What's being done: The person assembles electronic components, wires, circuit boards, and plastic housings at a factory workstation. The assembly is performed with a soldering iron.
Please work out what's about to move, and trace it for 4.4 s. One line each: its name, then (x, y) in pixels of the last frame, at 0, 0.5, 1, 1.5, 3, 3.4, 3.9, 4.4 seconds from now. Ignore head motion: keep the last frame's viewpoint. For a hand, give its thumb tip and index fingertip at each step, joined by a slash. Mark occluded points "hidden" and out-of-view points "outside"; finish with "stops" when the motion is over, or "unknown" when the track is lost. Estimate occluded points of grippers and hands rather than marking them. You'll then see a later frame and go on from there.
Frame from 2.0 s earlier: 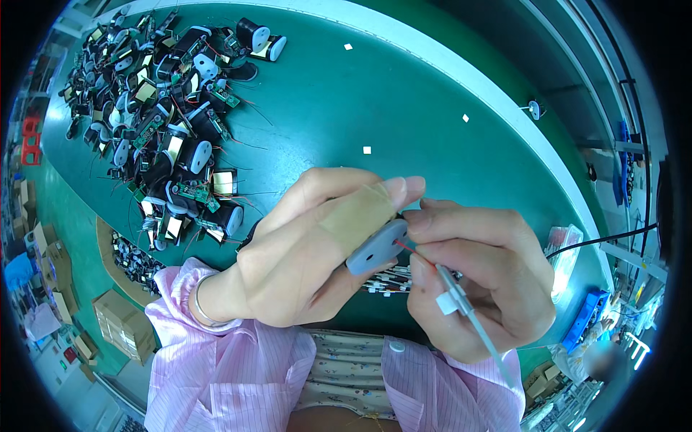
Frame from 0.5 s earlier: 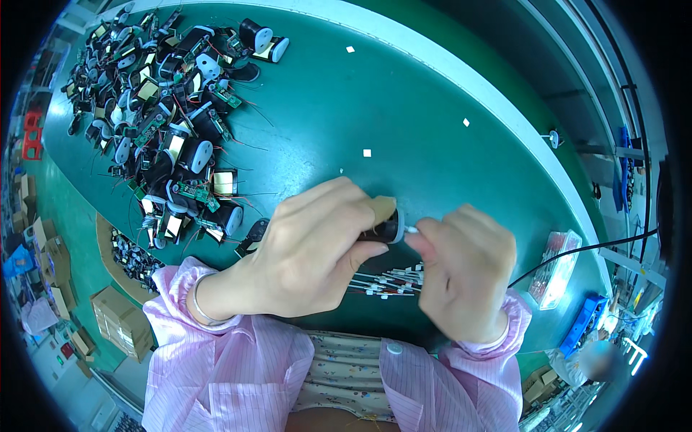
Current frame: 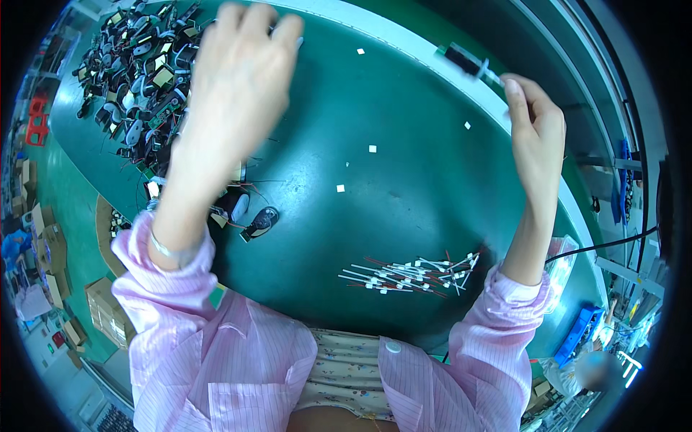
black housing with grey oval cap: (294, 43) (313, 53) (339, 154) (390, 268) (319, 205) (293, 175) (315, 209) (315, 222)
white rod with red wires: hidden hidden (451, 236) (439, 224) (406, 242) (437, 210) (464, 224) (441, 259)
black housing with grey oval cap: (307, 54) (321, 61) (353, 55) stops
bunch of white rods with red wires: (405, 275) (405, 275) (405, 275) (386, 224) (372, 169) stops
left hand: (262, 59)/(292, 17) (298, 48)/(313, 32) (349, 148)/(370, 133) (380, 284)/(390, 263) (352, 254)/(345, 240) (346, 234)/(357, 227) (354, 231)/(340, 131) (343, 232)/(351, 144)
right hand: (510, 84)/(507, 82) (409, 278)/(403, 270) (437, 239)/(432, 222) (445, 227)/(436, 229) (392, 243)/(401, 256) (375, 253)/(373, 213) (386, 235)/(398, 213) (379, 251)/(384, 239)

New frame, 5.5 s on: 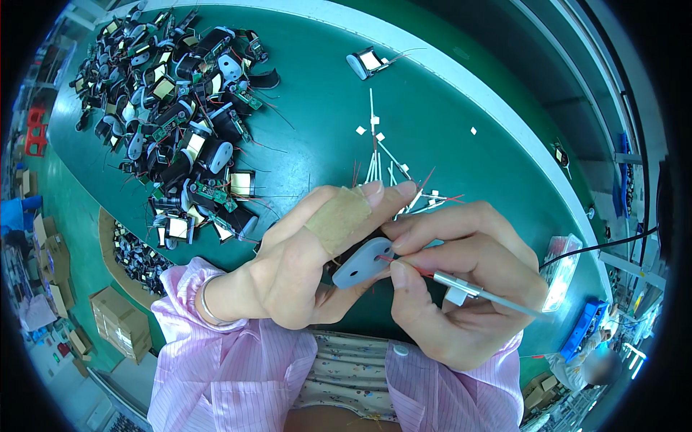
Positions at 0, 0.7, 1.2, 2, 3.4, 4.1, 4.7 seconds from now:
black housing with grey oval cap: (362, 261) (361, 264) (359, 261) (369, 247) (542, 88) stops
white rod with red wires: (462, 286) (452, 294) (417, 313) (405, 273) (555, 91) stops
black housing with grey oval cap: (367, 63) (367, 63) (367, 63) (367, 63) (372, 70) (354, 192) (351, 192)
white rod with red wires: hidden hidden hidden hidden hidden (444, 208) (458, 221)
left hand: (389, 254)/(367, 185) (393, 271)/(366, 186) (379, 257)/(380, 179) (380, 268)/(390, 217) (357, 48)/(338, 53) (389, 208)/(398, 198) (381, 244)/(390, 237)
right hand: (397, 270)/(409, 265) (394, 273)/(405, 265) (389, 270)/(394, 264) (421, 262)/(424, 251) (375, 120)/(392, 117) (446, 217)/(442, 198) (454, 245)/(461, 203)

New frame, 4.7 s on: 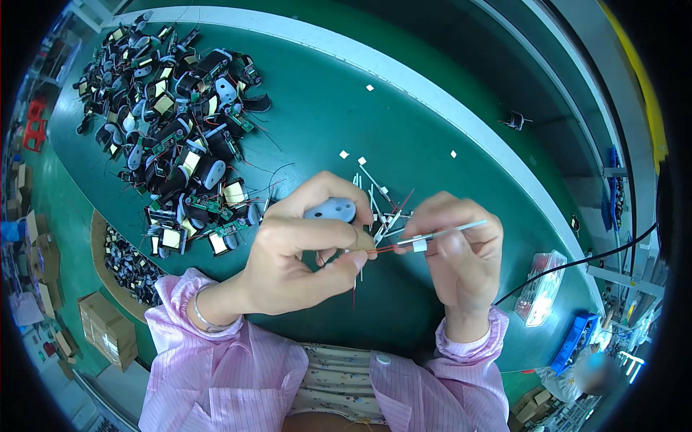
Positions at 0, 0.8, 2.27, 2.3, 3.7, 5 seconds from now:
black housing with grey oval cap: (330, 212) (360, 249) (372, 256) (370, 255) (429, 150) (502, 93)
white rod with red wires: (424, 239) (452, 261) (419, 283) (417, 283) (453, 168) (515, 111)
black housing with grey oval cap: (275, 217) (275, 217) (275, 217) (275, 217) hidden (346, 214)
left hand: (355, 258)/(364, 252) (358, 254)/(381, 191) (357, 254)/(385, 197) (357, 257)/(390, 199) (317, 234)/(325, 184) (374, 258)/(374, 253)
right hand: (420, 260)/(427, 222) (412, 262)/(421, 257) (386, 269)/(398, 260) (384, 268)/(395, 258) (476, 164)/(475, 178) (404, 245)/(417, 236)

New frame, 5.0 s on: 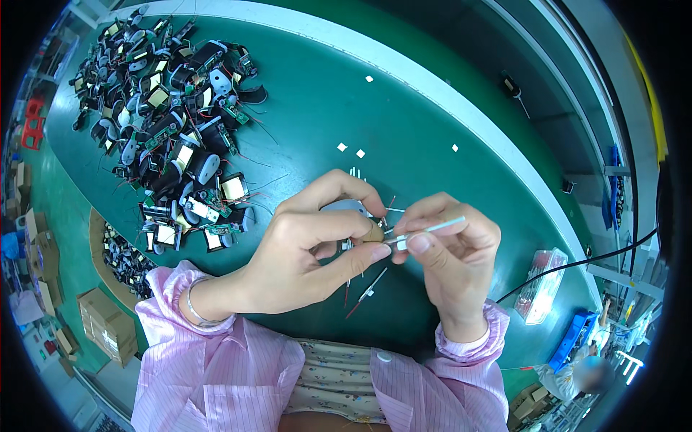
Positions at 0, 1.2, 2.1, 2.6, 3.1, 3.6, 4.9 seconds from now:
black housing with grey oval cap: (344, 210) (345, 220) (360, 266) (359, 267) (359, 269) (357, 274) (349, 277)
white rod with red wires: (416, 234) (456, 239) (472, 276) (457, 283) (455, 279) (454, 285) (452, 276)
left hand: (373, 256)/(373, 251) (361, 266)/(387, 231) (369, 268)/(377, 173) (371, 269)/(376, 186) (371, 257)/(368, 193) (371, 257)/(370, 195) (365, 259)/(363, 199)
right hand: (405, 243)/(418, 234) (409, 258)/(412, 245) (413, 274)/(427, 266) (402, 277)/(418, 265) (397, 276)/(417, 263) (398, 280)/(416, 273) (398, 276)/(406, 269)

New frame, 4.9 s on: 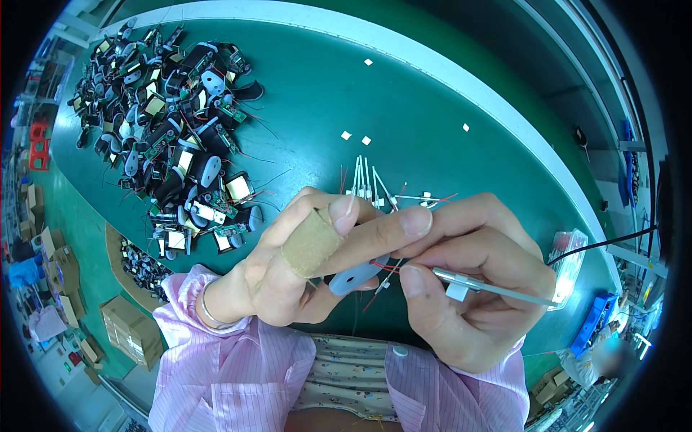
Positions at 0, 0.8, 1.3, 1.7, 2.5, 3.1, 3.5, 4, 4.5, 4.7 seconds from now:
black housing with grey oval cap: (357, 275) (354, 276) (367, 241) (371, 249) (393, 225) (507, 69) stops
white rod with red wires: (461, 281) (456, 290) (429, 259) (407, 240) (384, 236) (489, 47) stops
black housing with grey oval cap: (239, 188) (239, 188) (239, 188) (239, 188) (239, 188) (270, 180) (300, 173) (311, 189) (291, 162) (329, 240)
white rod with red wires: hidden hidden hidden hidden hidden (396, 198) (432, 172) (439, 205) (435, 229) (422, 240)
black housing with yellow pad: hidden hidden hidden hidden hidden hidden (331, 190) (364, 190) stops
left hand: (375, 254)/(359, 194) (373, 261)/(346, 187) (371, 262)/(387, 180) (382, 283)/(388, 222) (368, 253)/(376, 215) (235, 169)/(237, 168) (281, 146)/(296, 139) (336, 180)/(348, 157) (320, 181)/(336, 145) (372, 258)/(374, 238)
right hand: (406, 274)/(415, 267) (406, 272)/(422, 262) (385, 255)/(404, 225) (409, 240)/(413, 222) (417, 234)/(413, 223) (397, 201)/(406, 196) (426, 180)/(435, 169) (456, 210)/(439, 186) (438, 241)/(441, 219) (415, 256)/(428, 234)

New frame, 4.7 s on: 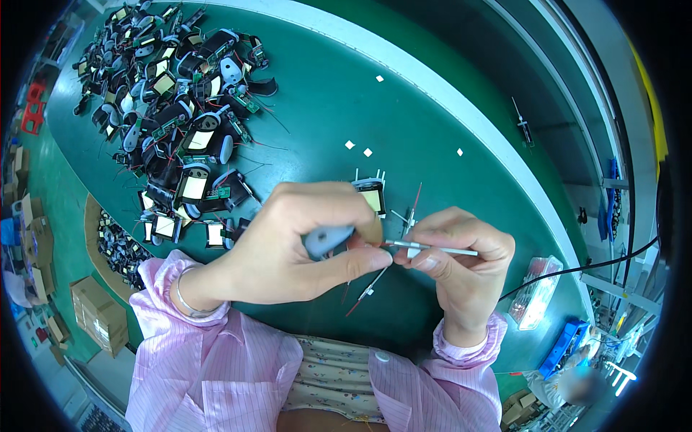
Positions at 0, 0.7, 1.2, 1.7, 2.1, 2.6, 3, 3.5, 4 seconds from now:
black housing with grey oval cap: (328, 240) (312, 243) (306, 249) (322, 255) (333, 235) (348, 239) (354, 245) (354, 254) (352, 257)
white rod with red wires: (417, 246) (437, 246) (445, 250) (433, 263) (459, 241) (456, 229) (436, 262) (438, 283) (428, 294)
left hand: (368, 260)/(373, 241) (356, 251)/(360, 252) (362, 248)/(361, 239) (363, 257)/(363, 251) (365, 255)/(383, 202) (382, 257)/(381, 190) (370, 253)/(368, 146) (365, 243)/(364, 142) (362, 242)/(363, 141)
right hand: (410, 261)/(424, 241) (441, 277)/(455, 222) (391, 260)/(400, 245) (386, 262)/(392, 252) (403, 253)/(410, 240) (403, 237)/(408, 225) (381, 253)/(392, 236) (388, 267)/(397, 254) (382, 270)/(399, 262)

